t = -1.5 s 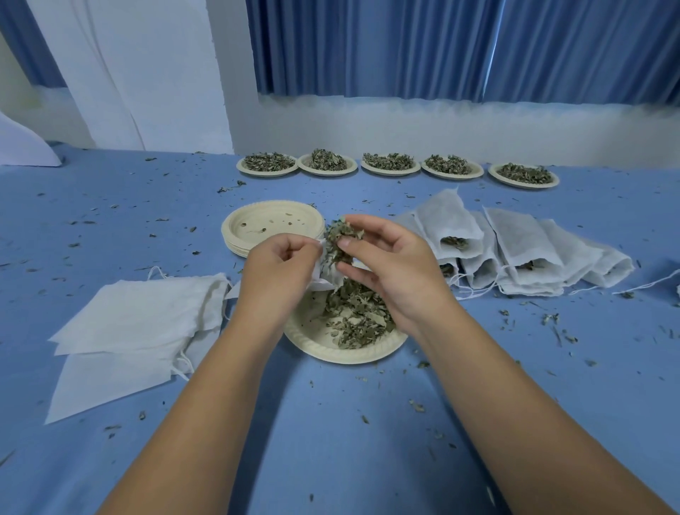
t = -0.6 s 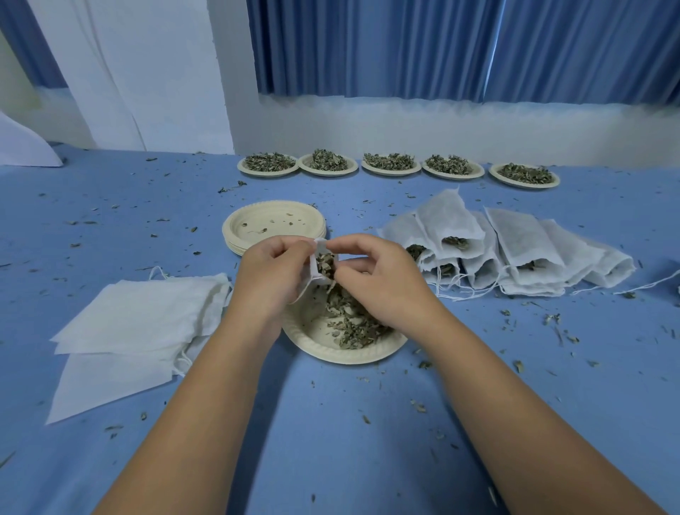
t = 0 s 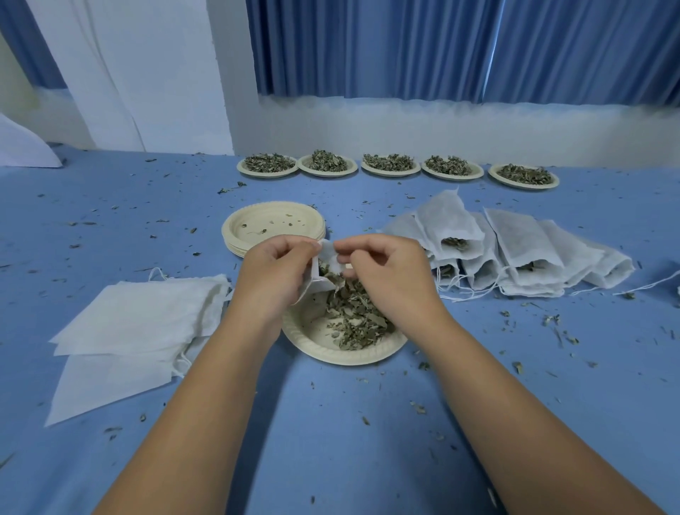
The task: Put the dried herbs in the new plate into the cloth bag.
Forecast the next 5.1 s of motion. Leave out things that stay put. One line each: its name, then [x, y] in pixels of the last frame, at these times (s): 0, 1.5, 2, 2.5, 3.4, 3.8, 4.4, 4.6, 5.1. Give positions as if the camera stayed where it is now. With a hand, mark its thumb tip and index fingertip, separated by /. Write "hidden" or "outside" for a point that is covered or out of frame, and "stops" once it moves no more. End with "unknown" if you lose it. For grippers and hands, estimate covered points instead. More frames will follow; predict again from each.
white drawstring cloth bag: [323, 265] [338, 285] [344, 291] [309, 259] [321, 262] [322, 263] [324, 267] [332, 276] [326, 266]
left hand: [315, 245]/[323, 247] [347, 261]/[353, 267] [355, 271]/[360, 278] [290, 237]/[299, 241] [307, 236]/[313, 240] [310, 242]/[319, 246] [319, 245]/[328, 249] [331, 254]/[338, 257] [311, 244]/[320, 248]
right hand: [355, 254]/[331, 245] [338, 283]/[351, 286] [344, 288]/[347, 278] [328, 307]/[342, 274] [347, 243]/[354, 226] [327, 266]/[332, 256] [332, 267]/[336, 259] [340, 274]/[339, 273] [347, 262]/[347, 256]

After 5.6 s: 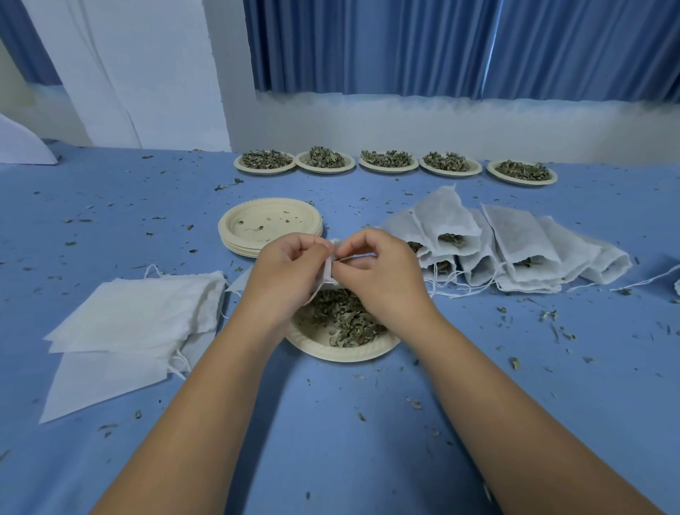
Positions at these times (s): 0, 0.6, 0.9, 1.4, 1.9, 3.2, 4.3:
white drawstring cloth bag: [327, 269] [326, 265] [336, 265] [317, 260] [315, 257] [286, 274] [320, 273]
left hand: [323, 246]/[333, 251] [314, 240]/[324, 244] [329, 242]/[338, 248] [297, 234]/[307, 242] [294, 233]/[303, 240] [336, 255]/[344, 259] [326, 246]/[332, 251]
right hand: [332, 264]/[340, 259] [336, 251]/[347, 243] [328, 276]/[325, 271] [347, 268]/[342, 271] [334, 317]/[319, 297] [337, 280]/[347, 264] [333, 265]/[332, 255]

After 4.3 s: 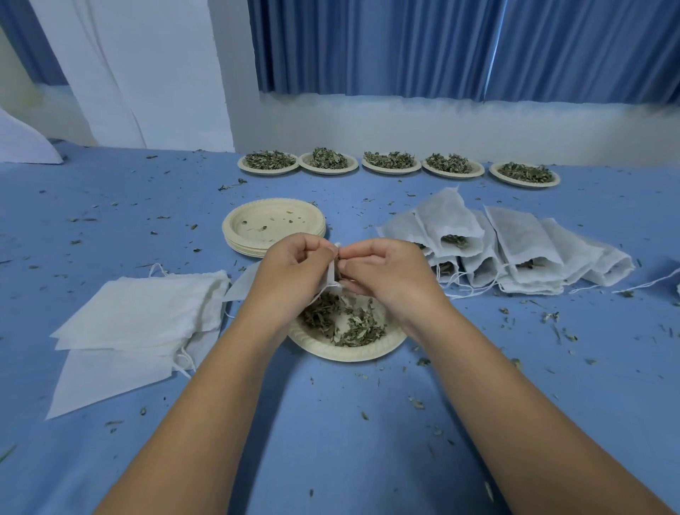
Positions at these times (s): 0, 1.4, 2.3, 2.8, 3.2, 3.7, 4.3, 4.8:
white drawstring cloth bag: [324, 273] [322, 262] [311, 257] [310, 257] [310, 256] [322, 266] [268, 271] [267, 270]
dried herbs: [344, 321] [344, 321] [321, 313] [321, 317] [354, 284] [345, 264] [354, 273] [345, 275]
left hand: [330, 246]/[336, 251] [300, 241]/[311, 240] [287, 231]/[295, 234] [288, 232]/[296, 236] [286, 230]/[295, 234] [312, 239]/[319, 243] [335, 255]/[340, 260] [334, 253]/[342, 256]
right hand: [337, 265]/[336, 256] [350, 253]/[352, 275] [309, 333]/[295, 291] [315, 326]/[296, 311] [337, 288]/[331, 274] [333, 268]/[342, 250] [337, 280]/[332, 265] [343, 275]/[340, 262]

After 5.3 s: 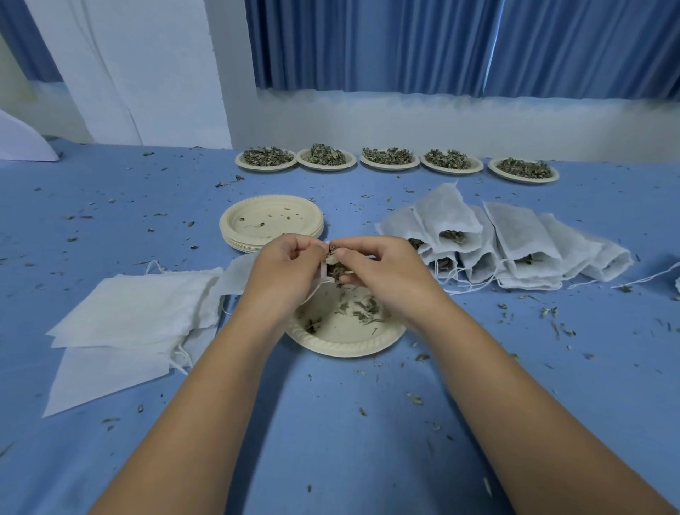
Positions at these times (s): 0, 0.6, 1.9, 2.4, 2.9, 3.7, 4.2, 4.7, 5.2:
white drawstring cloth bag: [266, 271] [267, 269] [327, 262] [328, 261] [325, 259] [324, 256] [325, 255] [328, 257] [275, 252]
left hand: [321, 244]/[329, 248] [327, 247]/[334, 253] [312, 240]/[322, 241] [311, 238]/[321, 240] [315, 240]/[326, 241] [309, 237]/[319, 239] [303, 232]/[312, 236] [312, 238]/[322, 238] [341, 250]/[351, 256]
right hand: [336, 250]/[324, 243] [332, 265]/[337, 253] [333, 256]/[328, 259] [345, 250]/[335, 251] [326, 265]/[324, 259] [343, 268]/[341, 255] [334, 270]/[336, 280] [326, 270]/[337, 267] [343, 274]/[347, 275]

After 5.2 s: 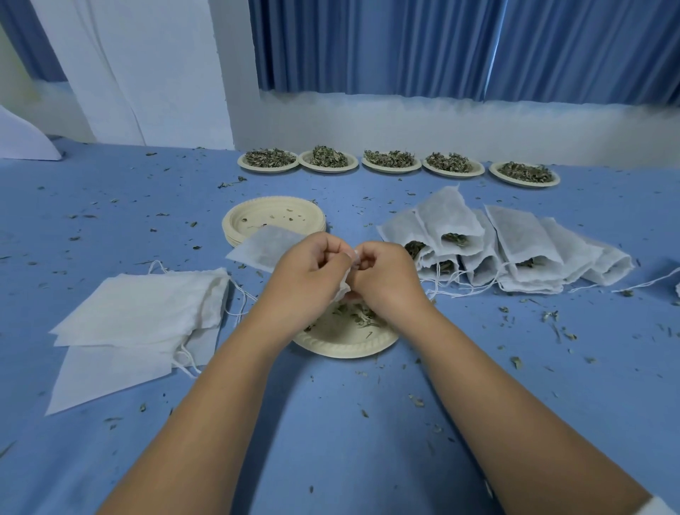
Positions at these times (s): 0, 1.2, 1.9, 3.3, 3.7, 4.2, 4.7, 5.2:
white drawstring cloth bag: [278, 253] [315, 250] [317, 252] [320, 257] [328, 257] [356, 270] [342, 256] [353, 268]
dried herbs: hidden [316, 251] [317, 252] hidden [333, 248] [339, 252] [345, 257] hidden
left hand: [344, 252]/[354, 258] [293, 229]/[302, 234] [294, 230]/[301, 235] [311, 236]/[324, 240] [317, 233]/[328, 239] [348, 252]/[357, 257] [316, 235]/[326, 242] [347, 249]/[356, 255]
right hand: [345, 276]/[350, 277] [353, 288]/[310, 286] [310, 328]/[295, 330] [346, 262]/[318, 245] [329, 256]/[344, 242] [349, 268]/[359, 273] [351, 246]/[342, 263] [349, 267]/[358, 271]

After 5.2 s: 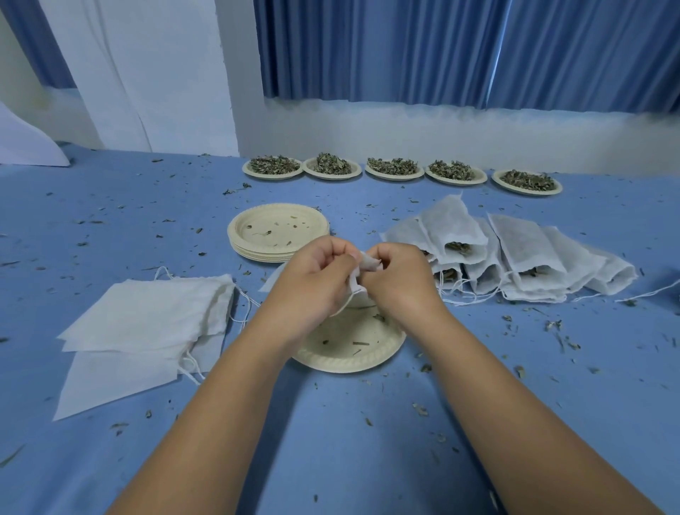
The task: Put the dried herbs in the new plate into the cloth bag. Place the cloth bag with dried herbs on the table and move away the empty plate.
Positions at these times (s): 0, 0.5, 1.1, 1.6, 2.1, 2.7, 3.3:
white drawstring cloth bag: [357, 276] [331, 263] [496, 211] [492, 215] [501, 220] stops
beige paper plate: [343, 325] [343, 325] [343, 325] [343, 325] [343, 325] [340, 314] [270, 225]
left hand: [351, 257]/[361, 264] [390, 259]/[399, 264] [440, 235]/[453, 226] [430, 248]/[441, 241] [311, 175]/[315, 169] [277, 303]/[273, 304] [225, 229]/[218, 218]
right hand: [353, 274]/[362, 279] [385, 241]/[370, 261] [528, 223]/[508, 207] [499, 241]/[494, 208] outside [405, 305]/[405, 315] [333, 227]/[322, 231]

